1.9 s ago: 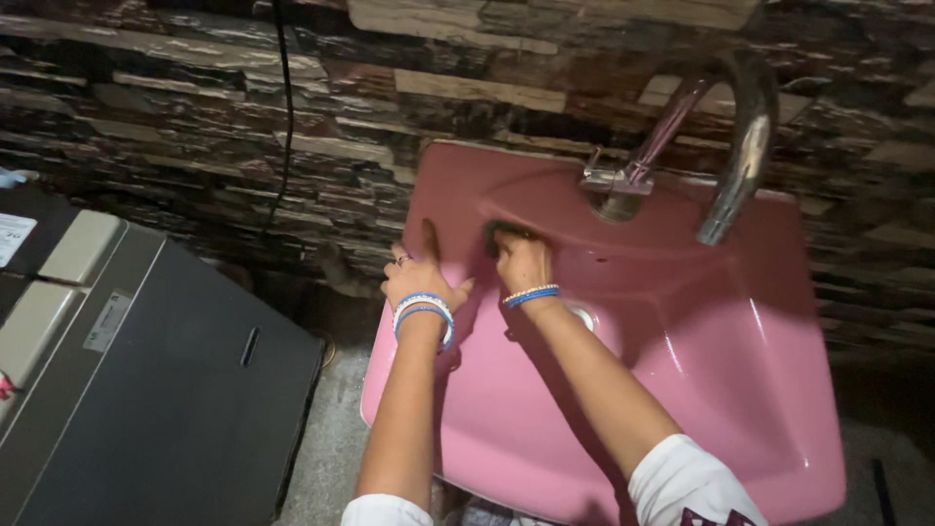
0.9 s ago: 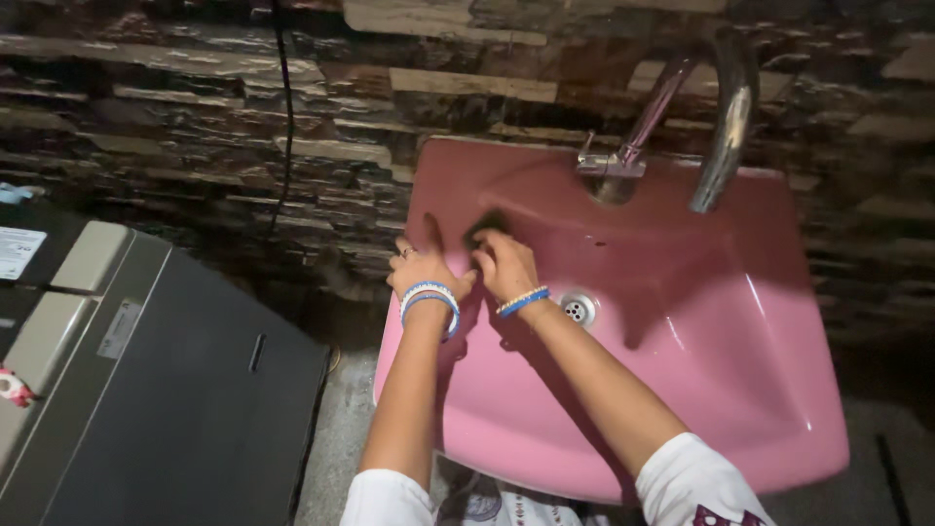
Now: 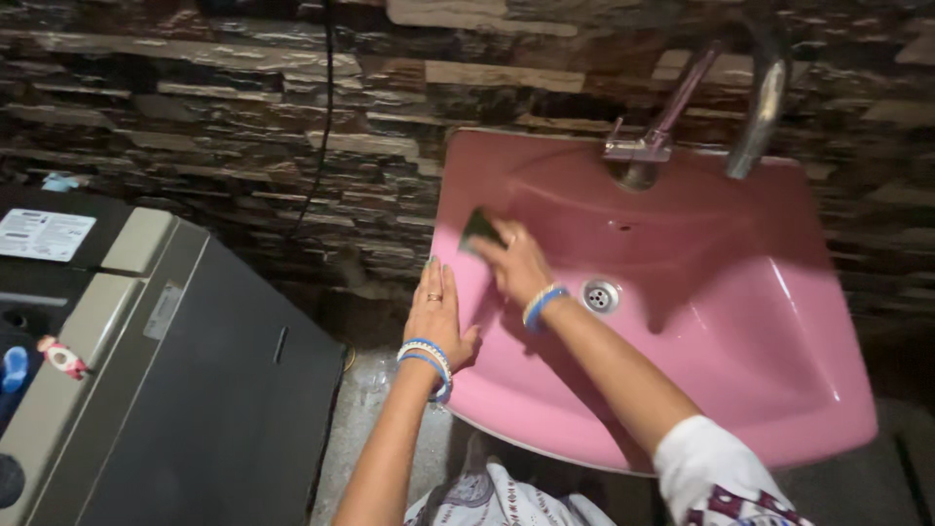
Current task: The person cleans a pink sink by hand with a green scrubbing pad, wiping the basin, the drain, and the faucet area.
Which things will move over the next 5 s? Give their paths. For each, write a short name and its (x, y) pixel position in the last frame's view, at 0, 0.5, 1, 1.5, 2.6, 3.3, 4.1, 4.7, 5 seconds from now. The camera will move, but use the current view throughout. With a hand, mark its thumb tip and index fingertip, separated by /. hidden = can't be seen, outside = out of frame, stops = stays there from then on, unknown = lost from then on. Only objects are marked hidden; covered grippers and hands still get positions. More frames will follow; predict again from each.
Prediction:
green scrubbing pad: (481, 232) (476, 289) (453, 236) (474, 207) (468, 264) (518, 185) (525, 161) (465, 143) (452, 191)
left hand: (476, 330)/(441, 265) (476, 331)/(433, 260) (476, 334)/(428, 261) (473, 331)/(427, 260) (474, 324)/(420, 258) (477, 331)/(433, 264) stops
right hand: (496, 264)/(472, 242) (503, 331)/(464, 305) (465, 277)/(441, 248) (474, 239)/(460, 212) (479, 304)/(465, 267) (476, 224)/(499, 194) (511, 178)/(508, 161) (466, 186)/(444, 166) (453, 220)/(439, 209)

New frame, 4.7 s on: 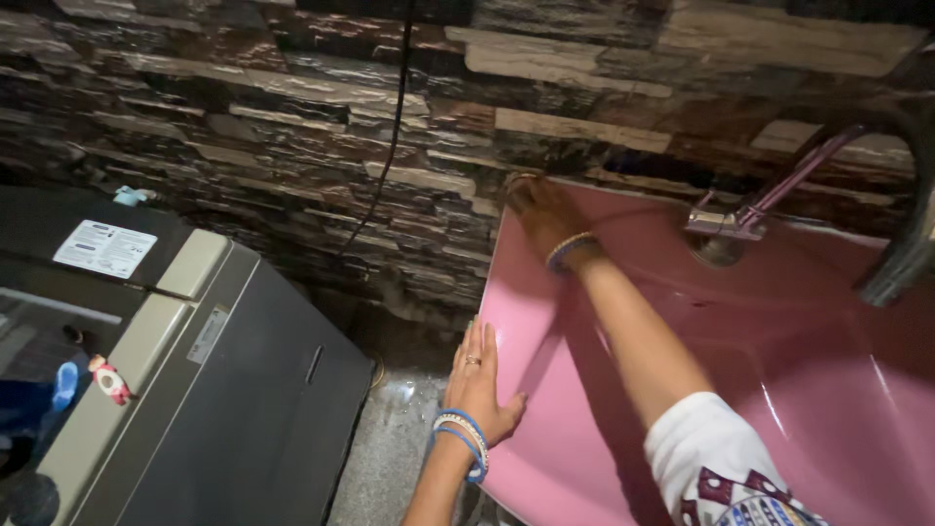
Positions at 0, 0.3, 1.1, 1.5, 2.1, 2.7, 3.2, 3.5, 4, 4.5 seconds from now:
green scrubbing pad: (524, 190) (505, 239) (628, 205) (567, 241) (591, 217) (534, 250) (537, 242) (490, 304) (536, 252) (525, 290)
right hand: (521, 235)/(499, 212) (504, 270)/(489, 255) (597, 229)/(608, 198) (562, 273)/(554, 237) (572, 241)/(570, 214) (523, 281)/(528, 239) (522, 279)/(517, 239) (488, 344)/(481, 308) (521, 289)/(514, 250) (521, 325)/(515, 290)

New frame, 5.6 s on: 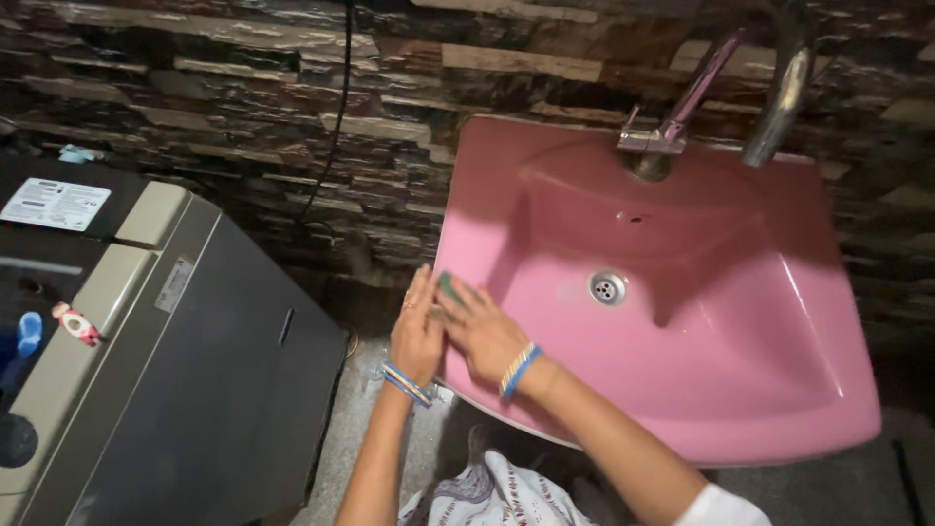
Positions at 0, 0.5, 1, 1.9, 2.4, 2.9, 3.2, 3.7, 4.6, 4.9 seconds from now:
green scrubbing pad: (449, 286) (451, 280) (480, 345) (550, 382) (759, 401) (693, 397) (692, 367) (719, 379) (791, 386) (652, 392)
left hand: (430, 302)/(422, 270) (428, 299)/(430, 265) (443, 322)/(439, 292) (463, 311)/(419, 284) (460, 308)/(417, 281) stops
right hand: (461, 344)/(437, 311) (458, 328)/(435, 297) (498, 375)/(483, 337) (548, 426)/(547, 383) (686, 437)/(727, 392) (665, 438)/(680, 399) (648, 386)/(666, 369) (702, 396)/(708, 389) (729, 423)/(767, 387) (606, 448)/(632, 389)

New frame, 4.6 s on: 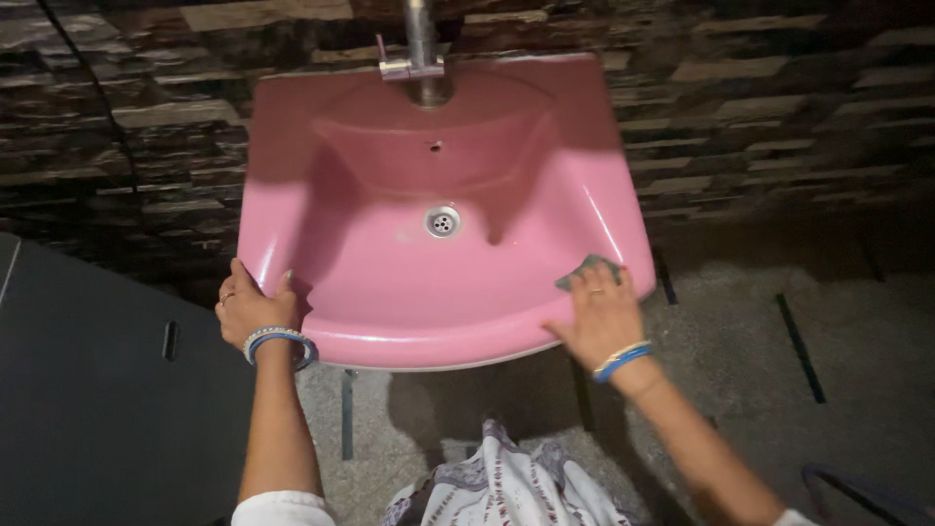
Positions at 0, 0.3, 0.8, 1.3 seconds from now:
green scrubbing pad: (589, 273) (466, 310) (588, 271) (595, 263)
right hand: (543, 321)/(573, 280) (427, 372)/(448, 312) (543, 327)/(575, 277) (560, 302)/(569, 273)

